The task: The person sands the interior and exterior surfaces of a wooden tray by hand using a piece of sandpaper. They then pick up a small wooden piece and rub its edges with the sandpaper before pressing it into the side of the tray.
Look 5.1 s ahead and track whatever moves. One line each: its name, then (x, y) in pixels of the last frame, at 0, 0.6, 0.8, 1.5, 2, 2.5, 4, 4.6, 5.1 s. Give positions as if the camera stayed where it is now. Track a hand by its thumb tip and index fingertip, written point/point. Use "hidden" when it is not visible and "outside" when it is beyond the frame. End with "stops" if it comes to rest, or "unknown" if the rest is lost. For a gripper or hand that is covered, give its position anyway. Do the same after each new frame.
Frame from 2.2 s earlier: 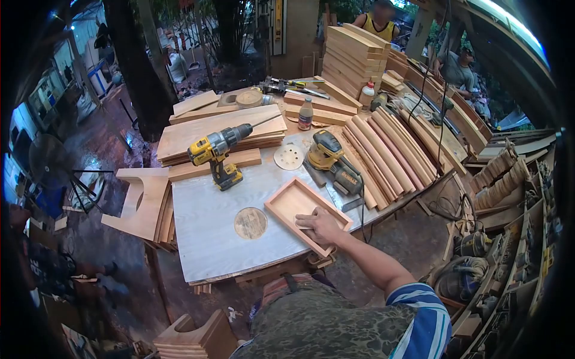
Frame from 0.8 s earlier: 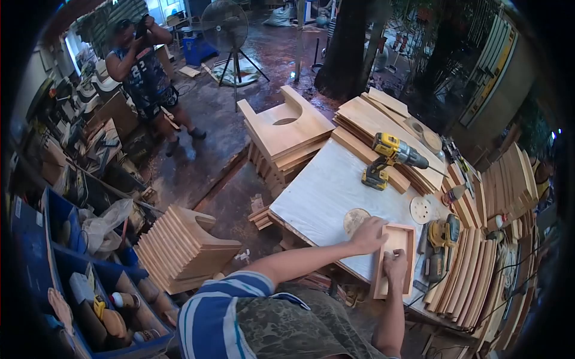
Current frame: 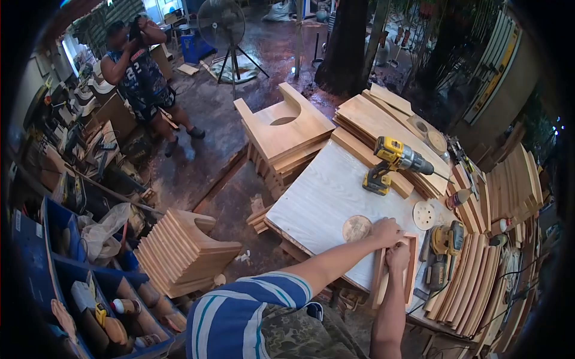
shallow wooden tray: (395, 269) (395, 270) (394, 273) (391, 272) (392, 272) (391, 271) (386, 280) (375, 281) (380, 280)
folded piece of sandpaper: (393, 251) (390, 263) (389, 263) (387, 263) (388, 257) (394, 255) (383, 263) (366, 262) (363, 272)
left hand: (402, 232)/(396, 234) (402, 232)/(394, 230) (398, 235)/(391, 233) (405, 232)/(399, 232) (403, 235)/(397, 235) (403, 233)/(397, 232) (378, 248)/(368, 251) (352, 262)/(342, 263) (377, 240)/(374, 241)
right hand: (389, 244)/(393, 248) (387, 258)/(393, 259) (388, 244)/(393, 240) (387, 256)/(392, 262) (385, 249)/(392, 256) (391, 246)/(395, 258) (386, 253)/(390, 255) (365, 257)/(369, 258) (369, 259)/(374, 265)

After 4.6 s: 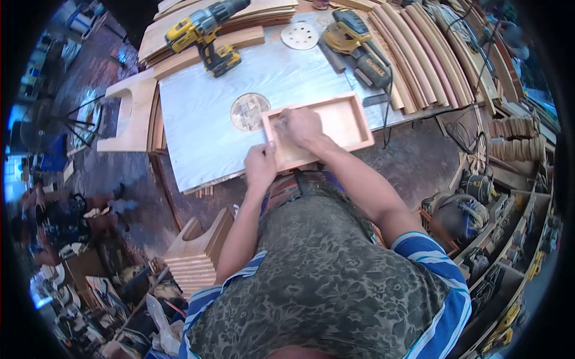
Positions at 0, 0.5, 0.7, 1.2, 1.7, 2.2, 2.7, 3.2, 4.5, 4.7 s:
folded piece of sandpaper: (284, 127) (292, 138) (283, 128) (284, 138) (288, 142) (285, 141) (285, 144) (282, 139) (277, 128) (277, 130)
left hand: (271, 143)/(267, 151) (268, 103)/(271, 104) stops
right hand: (277, 126)/(283, 122) (281, 123)/(295, 122) (280, 123)/(289, 120) (279, 125)/(287, 124) (278, 122)/(285, 121) (282, 124)/(287, 124) (280, 119)/(284, 122) (276, 114)/(279, 118) stops

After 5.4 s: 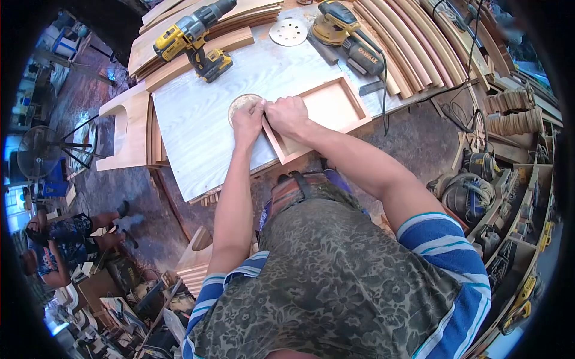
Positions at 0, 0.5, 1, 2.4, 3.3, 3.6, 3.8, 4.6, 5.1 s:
shallow wooden tray: (315, 118) (315, 118) (312, 118) (311, 120) (313, 119) (313, 119) (314, 118) (314, 115) (375, 98)
folded piece of sandpaper: (273, 125) (295, 118) (317, 111) (306, 138) (299, 136) (332, 123) (335, 89) (365, 93) (343, 146)
left hand: (263, 99)/(260, 103) (264, 100)/(261, 103) (261, 103)/(255, 101) (260, 119)/(253, 117) (262, 119)/(256, 118) (260, 120)/(255, 118) (264, 119)/(252, 118) (271, 124)/(259, 106) (347, 116)/(347, 69)
right hand: (271, 110)/(276, 113) (276, 113)/(277, 113) (314, 110)/(316, 106) (306, 142)/(300, 142) (302, 143)/(292, 143) (330, 119)/(323, 119) (339, 84)/(334, 84) (366, 99)/(363, 93) (346, 151)/(338, 139)

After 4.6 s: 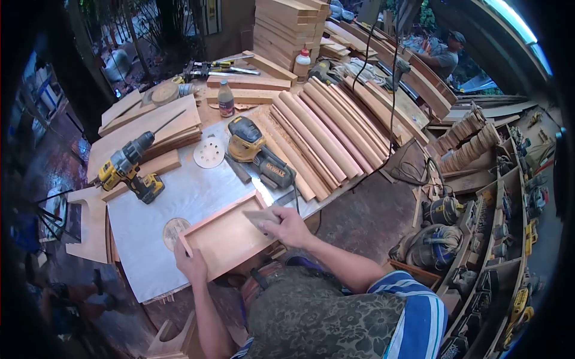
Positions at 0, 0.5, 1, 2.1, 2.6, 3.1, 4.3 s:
shallow wooden tray: (230, 236) (242, 242) (255, 234) (256, 227) (260, 228) (259, 231) (253, 244)
folded piece of sandpaper: (261, 218) (236, 274) (244, 254) (242, 274) (245, 249) (245, 247) (425, 103)
left hand: (193, 247)/(182, 232) (218, 261)/(203, 230) (230, 255)/(213, 214) (232, 242)/(211, 200) (237, 241)/(219, 200) (238, 234)/(216, 196) (239, 238)/(217, 200)
right hand: (262, 225)/(260, 219) (243, 276)/(228, 270) (255, 256)/(242, 249) (254, 270)/(234, 266) (258, 249)/(244, 242) (259, 247)/(243, 242) (431, 114)/(423, 97)

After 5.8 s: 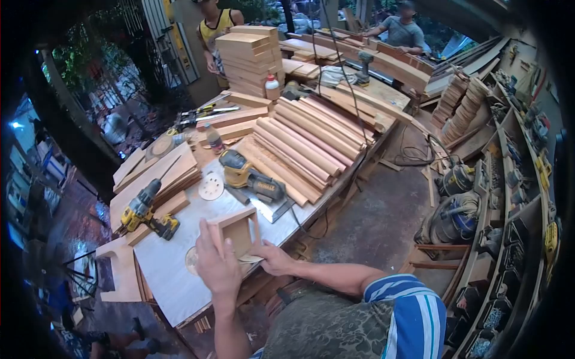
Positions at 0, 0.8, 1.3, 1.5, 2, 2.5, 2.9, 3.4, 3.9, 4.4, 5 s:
folded piece of sandpaper: (252, 258) (307, 98) (306, 92) (275, 156) (249, 263) (246, 270) (244, 276) (249, 258) (250, 268) (246, 277) (244, 272)
right hand: (263, 260)/(247, 253) (315, 98)/(320, 87) (315, 96)/(316, 91) (284, 158)/(280, 157) (263, 262)/(248, 258) (255, 269)/(238, 262) (254, 274)/(234, 268) (262, 260)/(245, 253) (261, 268)/(241, 262) (255, 273)/(235, 268) (257, 266)/(237, 263)

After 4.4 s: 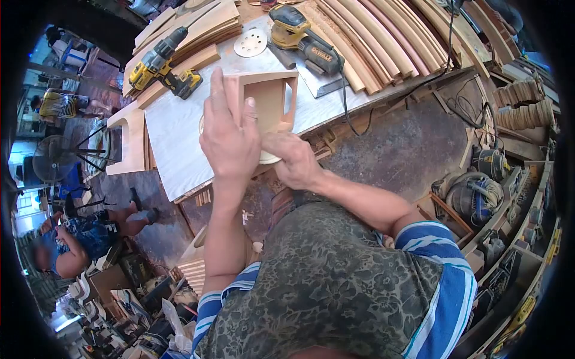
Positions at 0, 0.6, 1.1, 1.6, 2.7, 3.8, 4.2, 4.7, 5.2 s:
shallow wooden tray: (262, 109) (267, 107) (278, 101) (267, 113) (252, 134) (263, 105) (243, 117) (234, 138) (236, 132)
folded piece of sandpaper: (269, 156) (268, 149) (275, 132) hidden hidden (267, 150) (318, 136) (382, 166) (437, 156)
left hand: (251, 101)/(218, 69) (249, 95)/(219, 61) (262, 90)/(234, 51) (270, 93)/(267, 77) (261, 97)/(232, 60) (251, 95)/(219, 63) (209, 123)/(179, 93) (207, 165)/(197, 156) (211, 173)/(187, 184)
right hand: (282, 153)/(258, 141) (286, 144)/(262, 136) (286, 143)/(275, 125) (280, 144)/(267, 139) (282, 139)/(276, 137) (279, 148)/(259, 138) (332, 143)/(323, 130) (388, 174)/(389, 164) (441, 163)/(443, 154)

